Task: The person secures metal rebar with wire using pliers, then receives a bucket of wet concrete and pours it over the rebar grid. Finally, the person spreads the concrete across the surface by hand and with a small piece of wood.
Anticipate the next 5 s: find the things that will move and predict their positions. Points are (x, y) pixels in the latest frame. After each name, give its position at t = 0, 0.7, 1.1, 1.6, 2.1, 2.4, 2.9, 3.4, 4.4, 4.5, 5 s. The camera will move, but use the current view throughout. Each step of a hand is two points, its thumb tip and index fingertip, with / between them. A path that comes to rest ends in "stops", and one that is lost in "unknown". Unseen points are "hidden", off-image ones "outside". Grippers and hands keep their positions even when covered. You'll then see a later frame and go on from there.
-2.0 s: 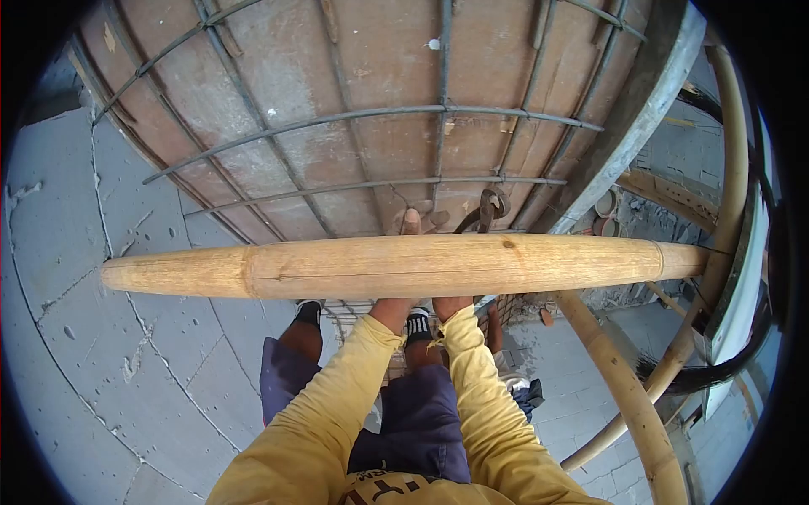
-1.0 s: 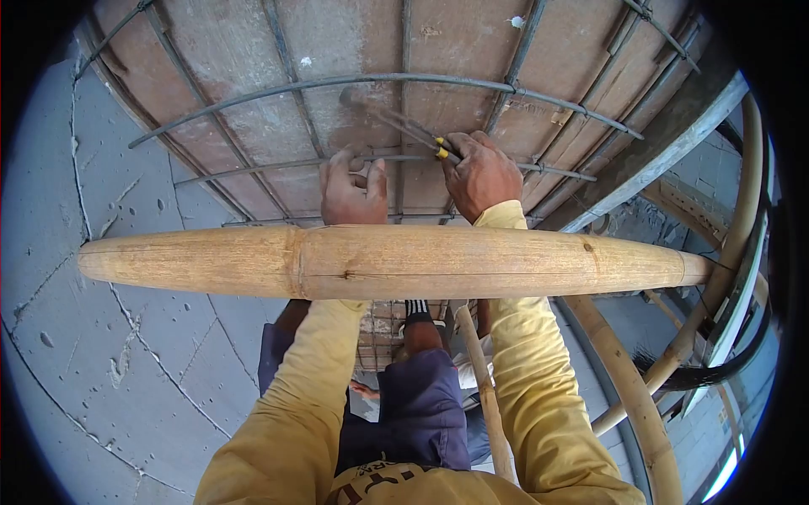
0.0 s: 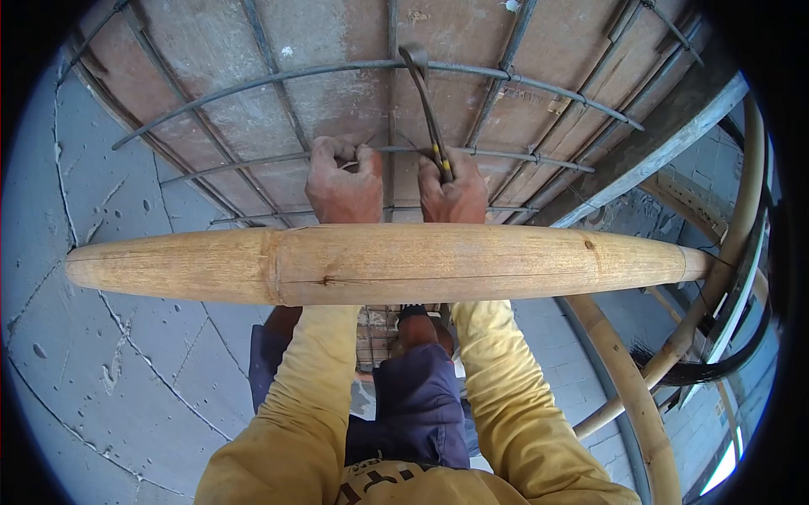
steel pincer pliers with yellow bands: (429, 116) (405, 104) (416, 115) (422, 121) (459, 130) (463, 136) (460, 137) (460, 136) (451, 148) (451, 154) (455, 172)
thin piece of tie wire: (372, 140) (401, 168) (402, 150) (403, 147) (404, 153) (399, 155) (394, 153) (395, 150) (394, 157) (392, 156) (392, 150)
left hand: (366, 147)/(355, 149) (404, 183)/(399, 188) (402, 164)/(412, 163) (398, 159)/(402, 165) (396, 168)/(386, 174) (391, 177)/(389, 175) (369, 157)/(369, 158) (363, 158)/(370, 160) (391, 172)/(386, 164) (392, 169)/(388, 162) (392, 184)/(380, 156)
right hand: (428, 166)/(434, 153) (416, 158)/(421, 148) (415, 159)/(422, 155) (415, 160)/(422, 161) (414, 162)/(422, 161) (408, 162)/(411, 161) (409, 161)/(409, 165) (410, 164)/(408, 165) (399, 167)/(400, 164) (398, 163)/(399, 161) (398, 201)/(404, 194)

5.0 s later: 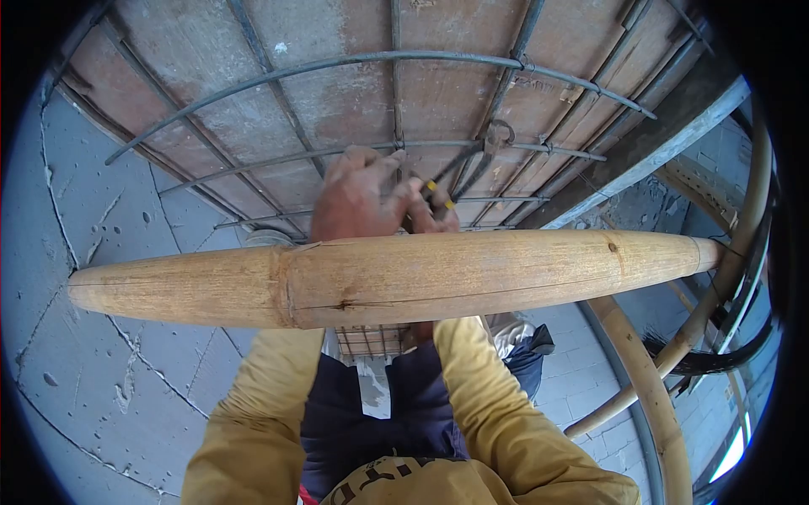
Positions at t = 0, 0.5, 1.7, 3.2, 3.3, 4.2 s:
steel pincer pliers with yellow bands: (465, 165) (432, 208) (415, 200) (409, 202) (408, 203) (414, 200)
left hand: (402, 182)/(387, 153) (394, 137)/(382, 125) (396, 140)/(384, 128) stops
right hand: (407, 198)/(413, 190) (436, 308)/(434, 282) (407, 294)/(406, 272) (436, 268)/(420, 288) (438, 269)/(421, 288) (413, 291)/(419, 279)

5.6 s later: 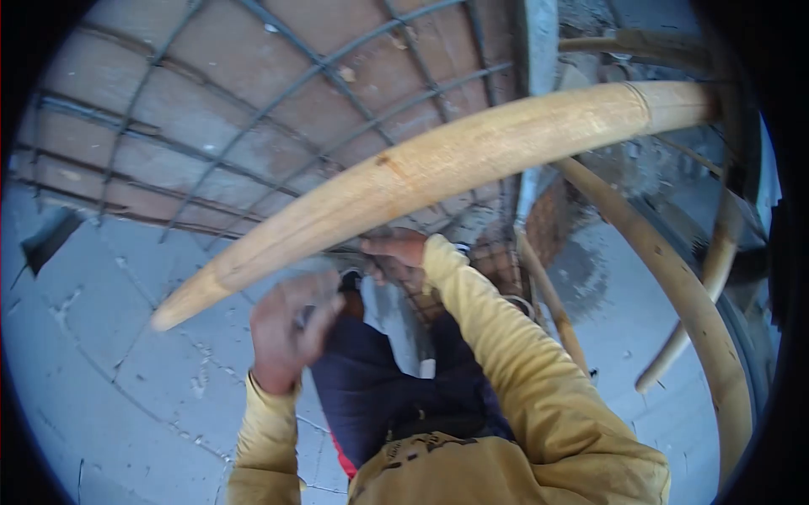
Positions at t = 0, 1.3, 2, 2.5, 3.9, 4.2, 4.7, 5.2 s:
steel pincer pliers with yellow bands: hidden (359, 195) (383, 191) (357, 201) (350, 212) (359, 198) (339, 215) hidden
thin piece of tie wire: hidden (338, 157) (356, 155) (334, 162) (333, 170) (329, 167) (317, 179) hidden
left hand: (325, 295)/(315, 275) (268, 122)/(252, 135) (266, 119)/(258, 131) (270, 119)/(256, 134) (273, 122)/(258, 141) (273, 122)/(259, 142) (270, 124)/(251, 139) unknown
right hand: (361, 243)/(363, 249) (383, 230)/(372, 230) (396, 249)/(400, 232) (377, 253)/(387, 227) (383, 250)/(393, 230) (384, 245)/(395, 229) (369, 269)/(374, 246) (487, 371)/(496, 342)

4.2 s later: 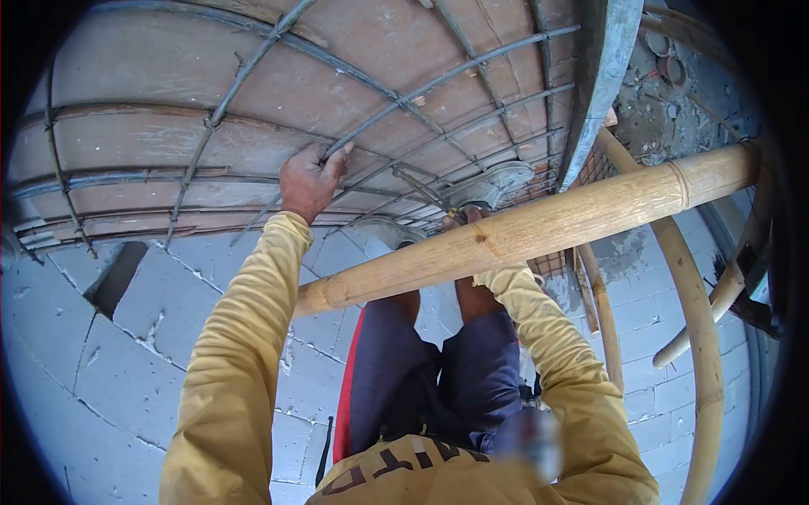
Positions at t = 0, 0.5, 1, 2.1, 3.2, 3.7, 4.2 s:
steel pincer pliers with yellow bands: (426, 193) (407, 206) hidden hidden hidden hidden outside
right hand: (452, 238)/(459, 220) (438, 255)/(440, 234) (533, 353)/(542, 332) unknown

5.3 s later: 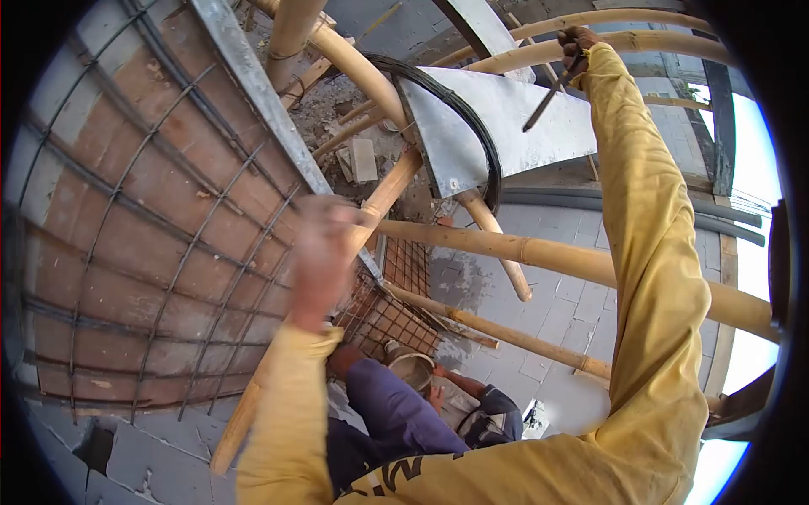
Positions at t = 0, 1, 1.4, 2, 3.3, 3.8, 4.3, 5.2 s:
steel pincer pliers with yellow bands: (552, 91) (524, 204) (537, 210) (279, 425) (244, 261) (225, 288) (225, 292) (234, 285)
left hand: (326, 209)/(335, 218) (114, 219)/(106, 214) (124, 219)/(114, 205) (205, 416)/(205, 408) (227, 313)/(228, 310) stops
right hand: (560, 21)/(562, 28) (563, 206)/(559, 207) (586, 181)/(577, 185) (266, 436)/(253, 413) (243, 266)/(246, 257) (223, 283)/(219, 277) (223, 290)/(223, 287) (236, 291)/(240, 286)

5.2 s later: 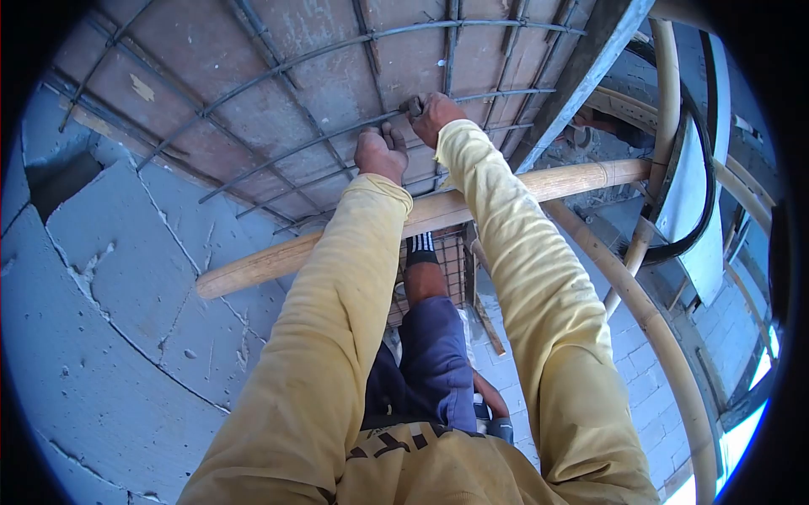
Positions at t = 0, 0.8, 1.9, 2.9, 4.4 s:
steel pincer pliers with yellow bands: (413, 109) (404, 124) (409, 88) (409, 109) (669, 311)
left hand: (367, 125)/(372, 123) (360, 128)/(365, 122) (385, 135)/(376, 137) (373, 125)/(376, 125) (358, 121)/(352, 127)
right hand: (412, 115)/(416, 115) (402, 124)/(411, 122) (412, 102)/(415, 104) (405, 127)/(411, 125) (713, 227)/(697, 203)

